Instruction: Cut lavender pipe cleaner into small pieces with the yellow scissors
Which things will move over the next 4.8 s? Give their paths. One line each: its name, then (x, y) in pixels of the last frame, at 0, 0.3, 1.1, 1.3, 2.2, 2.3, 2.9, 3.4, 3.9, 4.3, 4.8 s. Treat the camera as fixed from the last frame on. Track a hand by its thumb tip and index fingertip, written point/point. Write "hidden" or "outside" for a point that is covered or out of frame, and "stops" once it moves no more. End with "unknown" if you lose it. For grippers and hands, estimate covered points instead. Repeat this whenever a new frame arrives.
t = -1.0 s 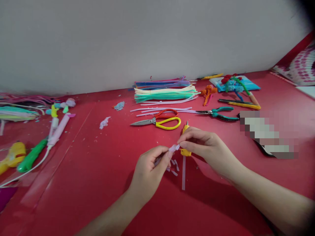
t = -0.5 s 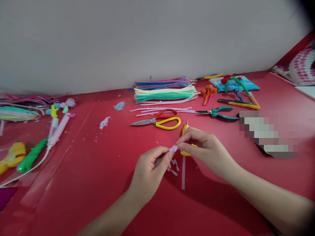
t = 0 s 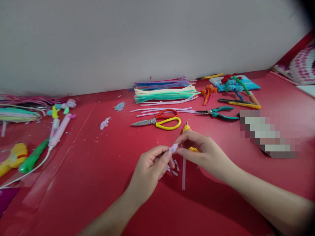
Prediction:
lavender pipe cleaner flower stem: (172, 149) (172, 151) (170, 157) (169, 157) (170, 158) (170, 158) (170, 157) (170, 157) (172, 158) (173, 160) (174, 160)
left hand: (171, 153)/(176, 157) (170, 156)/(175, 153) (172, 162)/(175, 161) (171, 161)/(174, 161) (172, 160)/(176, 163) (172, 160)/(176, 163) (172, 161)/(175, 162) (173, 159)/(176, 161) (171, 158)/(175, 165) (173, 160)/(175, 167) (174, 160)/(177, 165)
right hand: (181, 150)/(178, 147) (185, 151)/(182, 149) (184, 155)/(182, 157) (184, 155)/(183, 159) (184, 156)/(184, 160) (184, 156)/(185, 160) (183, 156)/(183, 157) (184, 157)/(184, 159) (185, 155)/(182, 156) (184, 158)/(185, 162) (185, 157)/(185, 161)

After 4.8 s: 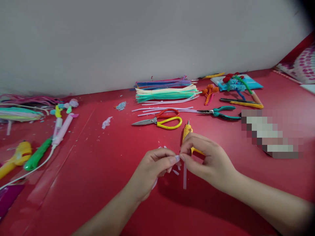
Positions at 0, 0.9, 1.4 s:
lavender pipe cleaner flower stem: (175, 159) (159, 142) (153, 135)
small yellow hot glue gun: (188, 142) (188, 142) (201, 137)
left hand: (176, 159)/(178, 164) (160, 143)/(164, 143) (152, 138)/(159, 140)
right hand: (186, 156)/(187, 160) (201, 149)/(197, 145) (198, 151)/(191, 155)

